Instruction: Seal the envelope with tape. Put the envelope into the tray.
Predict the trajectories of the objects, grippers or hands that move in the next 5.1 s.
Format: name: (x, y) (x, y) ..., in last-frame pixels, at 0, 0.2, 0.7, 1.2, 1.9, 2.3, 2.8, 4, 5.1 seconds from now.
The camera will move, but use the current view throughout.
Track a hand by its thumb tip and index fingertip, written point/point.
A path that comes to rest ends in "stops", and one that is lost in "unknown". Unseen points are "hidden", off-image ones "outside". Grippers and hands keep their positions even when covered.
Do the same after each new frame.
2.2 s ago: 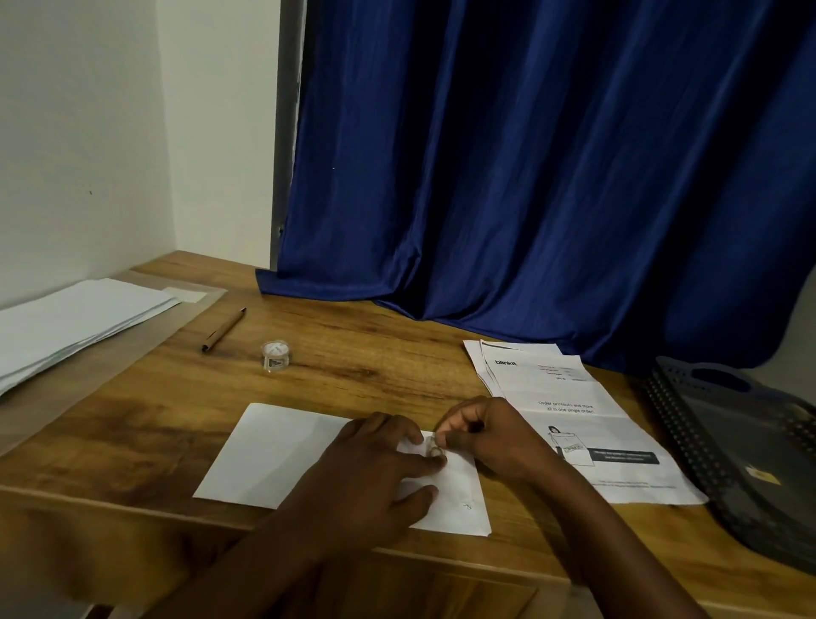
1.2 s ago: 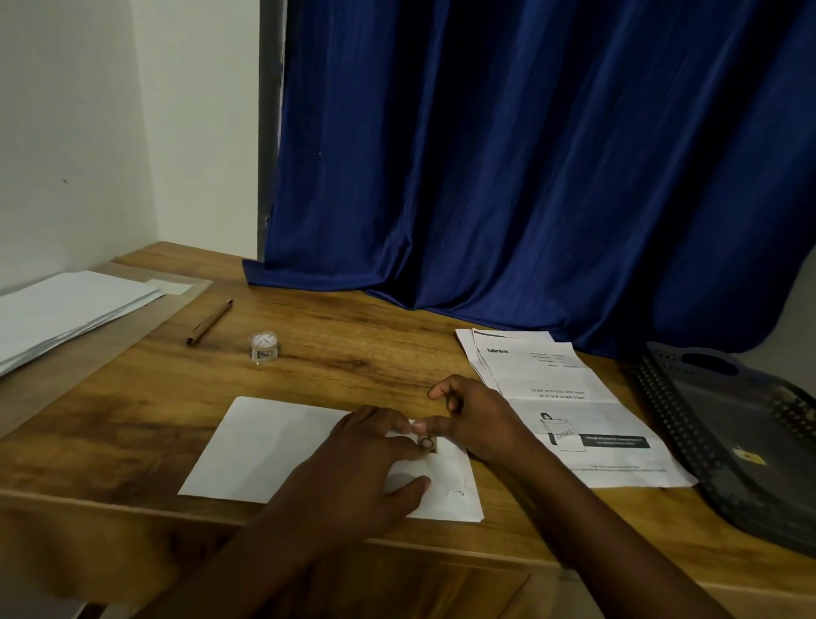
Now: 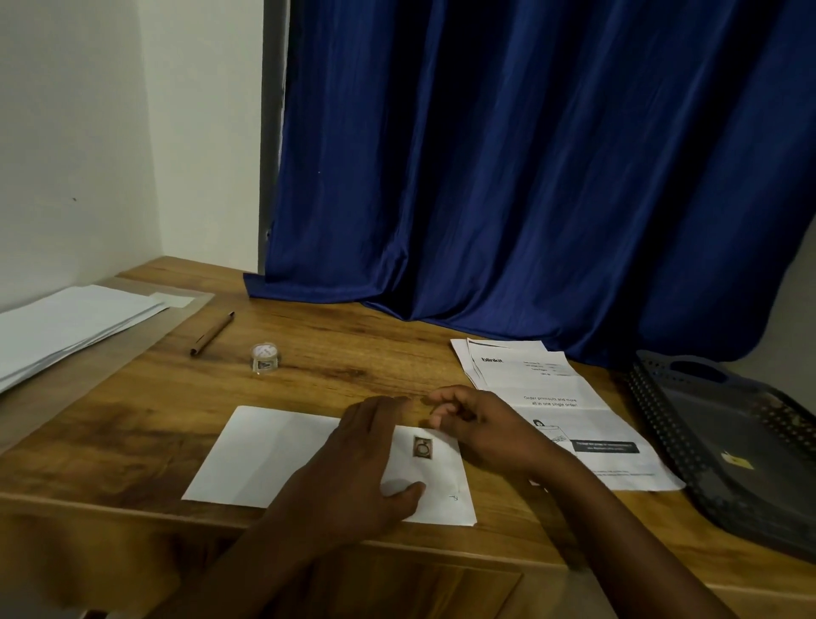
white envelope: (331, 463) (331, 463) (353, 456) (501, 428) (780, 405) (766, 449) (740, 447) stops
white printed paper sheet: (561, 413) (561, 413) (561, 413) (561, 413) (561, 413) (561, 413) (561, 413) (543, 402) (351, 477)
small patterned piece of tape: (422, 448) (422, 448) (443, 447) (581, 461) outside outside hidden hidden hidden
left hand: (431, 486)/(412, 394) (434, 489)/(409, 383) (439, 500)/(425, 393) (436, 466)/(414, 375) (536, 484)/(517, 416) (536, 485)/(520, 430) (535, 484)/(516, 425) (506, 464)/(495, 381) (385, 482)/(371, 416)
right hand: (431, 420)/(425, 398) (397, 416)/(389, 409) (392, 430)/(396, 432) (527, 408)/(519, 412) (798, 398)/(808, 413) (787, 445)/outside (564, 443)/(562, 431) (576, 446)/(555, 436) (450, 474)/(436, 460)

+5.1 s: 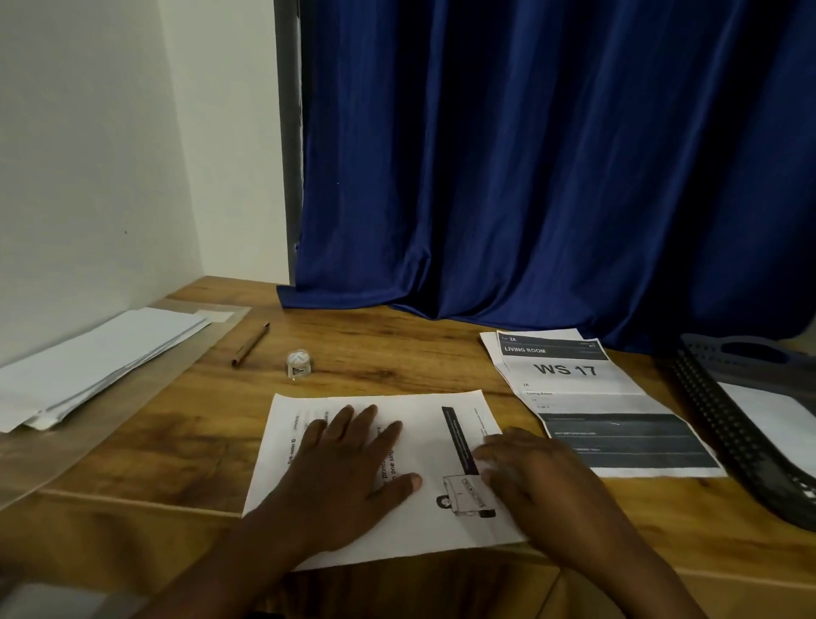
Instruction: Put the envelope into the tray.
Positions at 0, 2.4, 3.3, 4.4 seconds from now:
white printed paper sheet: (383, 472) (433, 405) (413, 446) (423, 446)
left hand: (415, 476)/(399, 414) (320, 377)/(320, 356) (388, 477)/(389, 433) (411, 478)/(393, 401)
right hand: (479, 467)/(465, 454) (479, 418)/(477, 405) (438, 464)/(442, 452) (445, 455)/(467, 401)

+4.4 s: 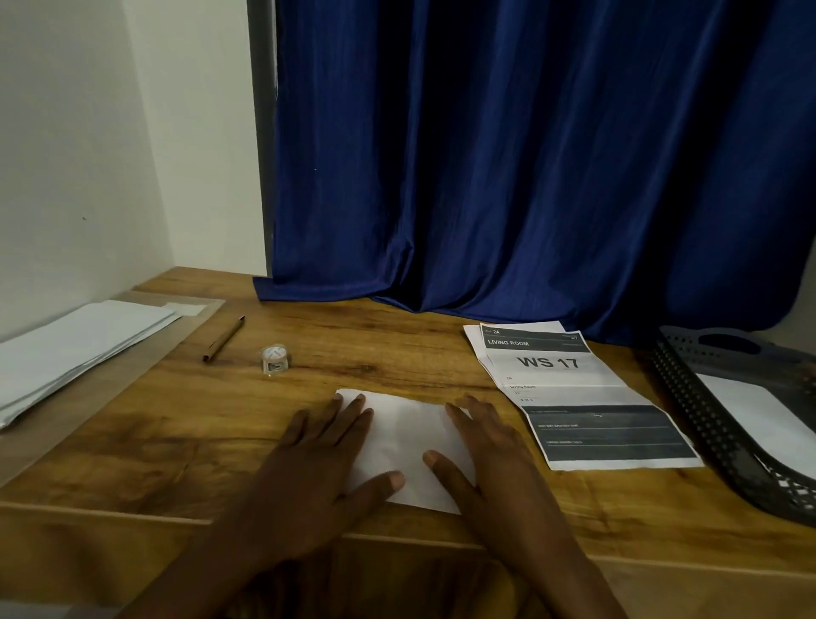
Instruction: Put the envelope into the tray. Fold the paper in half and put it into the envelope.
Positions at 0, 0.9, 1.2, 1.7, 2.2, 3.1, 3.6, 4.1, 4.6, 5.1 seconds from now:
white printed paper sheet: (405, 449) (409, 446) (403, 456) (400, 457) (406, 456) (395, 485) (443, 376) (413, 429) (420, 442) (416, 442)
left hand: (394, 479)/(375, 398) (352, 433)/(342, 379) (355, 457)/(333, 376) (377, 478)/(381, 413) (381, 482)/(378, 409) (346, 424)/(348, 388) (306, 396)/(332, 380) (346, 433)/(353, 402) (334, 434)/(339, 395) (102, 361)/(74, 330)
right hand: (429, 453)/(451, 396) (468, 450)/(494, 393) (464, 469)/(485, 404) (394, 472)/(397, 418) (428, 507)/(449, 424) (404, 561)/(420, 456) (476, 388)/(463, 382) (414, 403)/(419, 395) (420, 413)/(430, 398) (415, 408)/(430, 394)

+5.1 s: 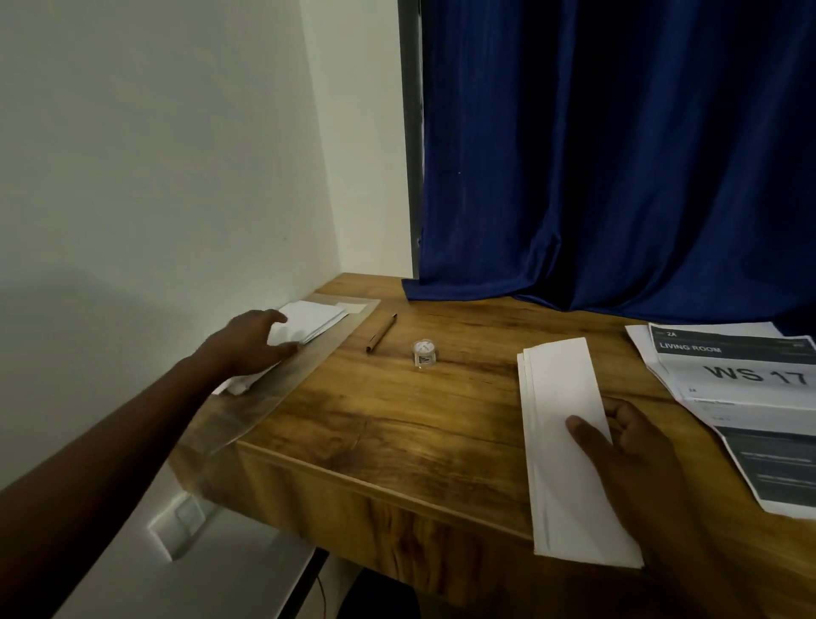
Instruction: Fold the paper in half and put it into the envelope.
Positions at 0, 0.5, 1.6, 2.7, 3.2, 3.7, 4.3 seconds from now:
white printed paper sheet: (571, 449) (571, 452) (568, 463) (641, 551) (648, 520) (640, 533) (629, 520)
white envelope: (274, 337) (281, 333) (268, 235) (483, 477) (494, 471) (514, 424) (515, 425)
left hand: (300, 348)/(282, 323) (284, 338)/(270, 342) (222, 209)/(218, 218) unknown
right hand: (570, 412)/(586, 399) (568, 415)/(585, 400) (566, 423)/(567, 372) (614, 443)/(605, 471) (641, 426)/(648, 466) (617, 458)/(609, 453) (600, 453)/(595, 448)

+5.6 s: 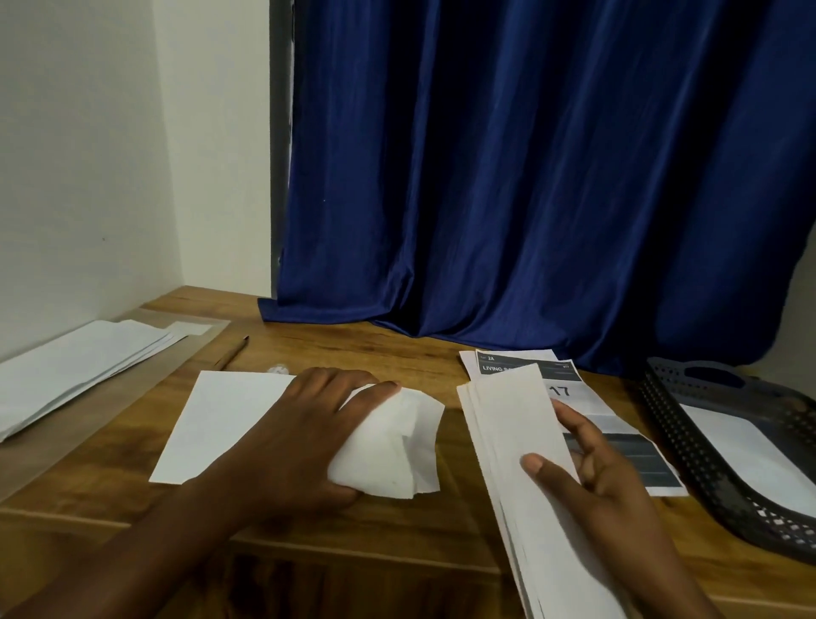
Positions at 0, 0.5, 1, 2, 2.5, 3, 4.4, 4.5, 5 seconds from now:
white printed paper sheet: (535, 498) (510, 533) (474, 497) hidden hidden hidden hidden hidden hidden
white envelope: (303, 433) (314, 440) (330, 445) (343, 457) (347, 460) (343, 473) (332, 468) stops
left hand: (372, 498)/(394, 380) (389, 515)/(417, 399) (409, 520)/(435, 404) (420, 527)/(442, 408) (426, 528)/(450, 410) (421, 507)/(435, 449) (414, 514)/(430, 448) (412, 517)/(430, 450) (414, 523)/(414, 448)
right hand: (523, 461)/(537, 408) (469, 511)/(463, 503) (434, 454)/(468, 422) (449, 460)/(440, 470) (449, 463)/(438, 475) (495, 465)/(480, 450) (405, 499)/(432, 430) (402, 506)/(433, 431) (405, 577)/(436, 467)

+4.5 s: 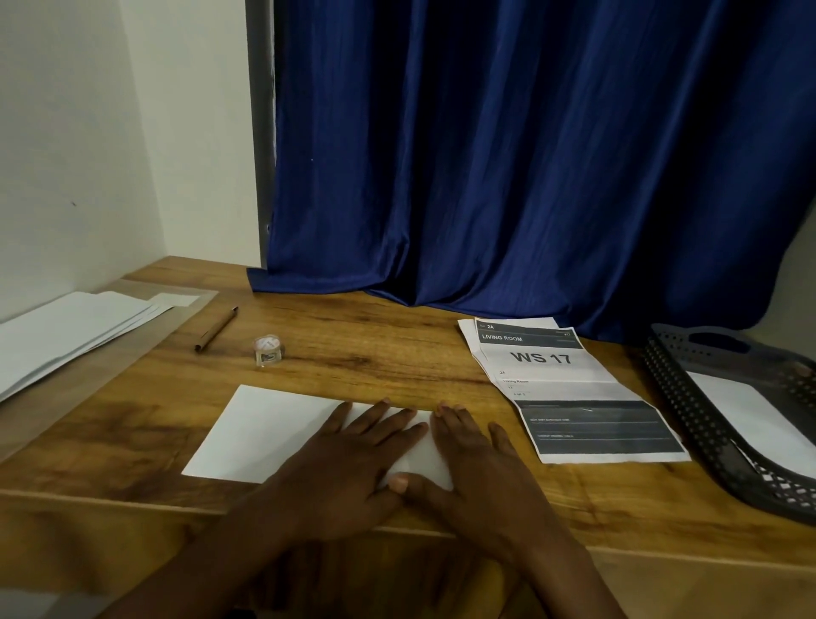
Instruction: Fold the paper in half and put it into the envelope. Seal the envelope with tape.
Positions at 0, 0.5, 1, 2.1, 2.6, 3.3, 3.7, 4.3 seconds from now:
white envelope: (325, 442) (330, 446) (328, 490) (349, 447) stops
small tape roll: (268, 350) (268, 350) (268, 350) (268, 350) (268, 350) (301, 345) (405, 408) (418, 434)
left hand: (410, 488)/(429, 420) (412, 495)/(412, 419) (226, 529)/(256, 462) (301, 424)/(291, 399) (278, 381)/(257, 318) (307, 362)/(306, 332) (405, 436)/(406, 387) (419, 451)/(432, 412)
right hand: (400, 478)/(431, 402) (404, 547)/(435, 438) (452, 560)/(430, 503) (433, 443)/(454, 399) (426, 446)/(452, 400) (424, 445)/(452, 397) (428, 443)/(453, 395) (444, 452)/(439, 424)

